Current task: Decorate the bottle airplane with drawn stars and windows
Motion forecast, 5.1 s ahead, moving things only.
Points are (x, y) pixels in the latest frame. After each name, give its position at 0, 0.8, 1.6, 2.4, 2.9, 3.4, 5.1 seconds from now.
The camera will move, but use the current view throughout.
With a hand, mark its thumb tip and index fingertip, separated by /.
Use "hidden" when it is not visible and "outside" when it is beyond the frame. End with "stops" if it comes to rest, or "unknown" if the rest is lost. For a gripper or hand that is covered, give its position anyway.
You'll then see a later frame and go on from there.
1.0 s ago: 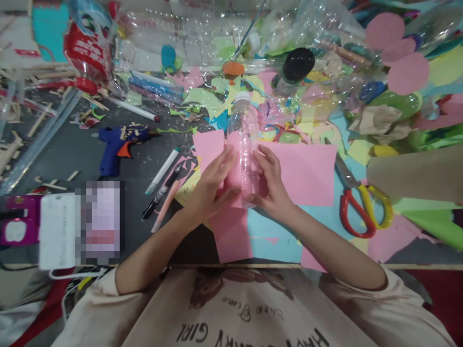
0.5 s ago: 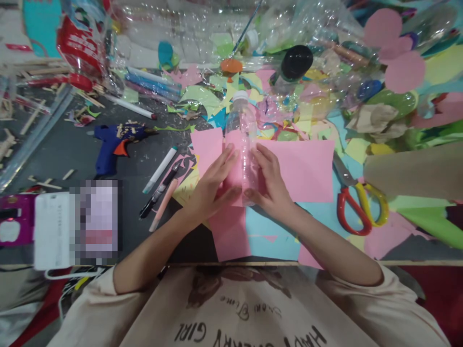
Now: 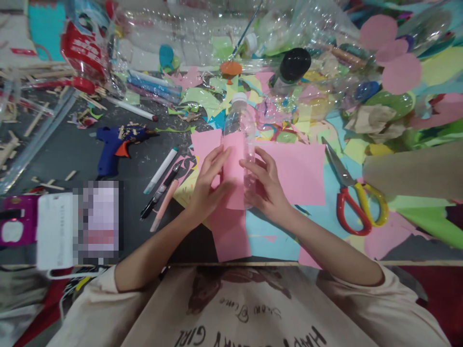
clear plastic bottle with white cap: (239, 150) (229, 153) (227, 162) (223, 166) (222, 172) (216, 171) (256, 158)
pink paper sheet: (279, 173) (257, 175) (256, 180) (243, 183) (242, 184) (239, 184) (237, 186)
left hand: (236, 182)/(232, 149) (230, 175)/(220, 143) (230, 176)/(234, 155) unknown
right hand: (243, 194)/(237, 163) (242, 204)/(236, 172) (241, 198)/(236, 178) (241, 200)/(241, 171) (231, 210)/(237, 170) (258, 170)/(263, 148) (243, 180)/(249, 160)

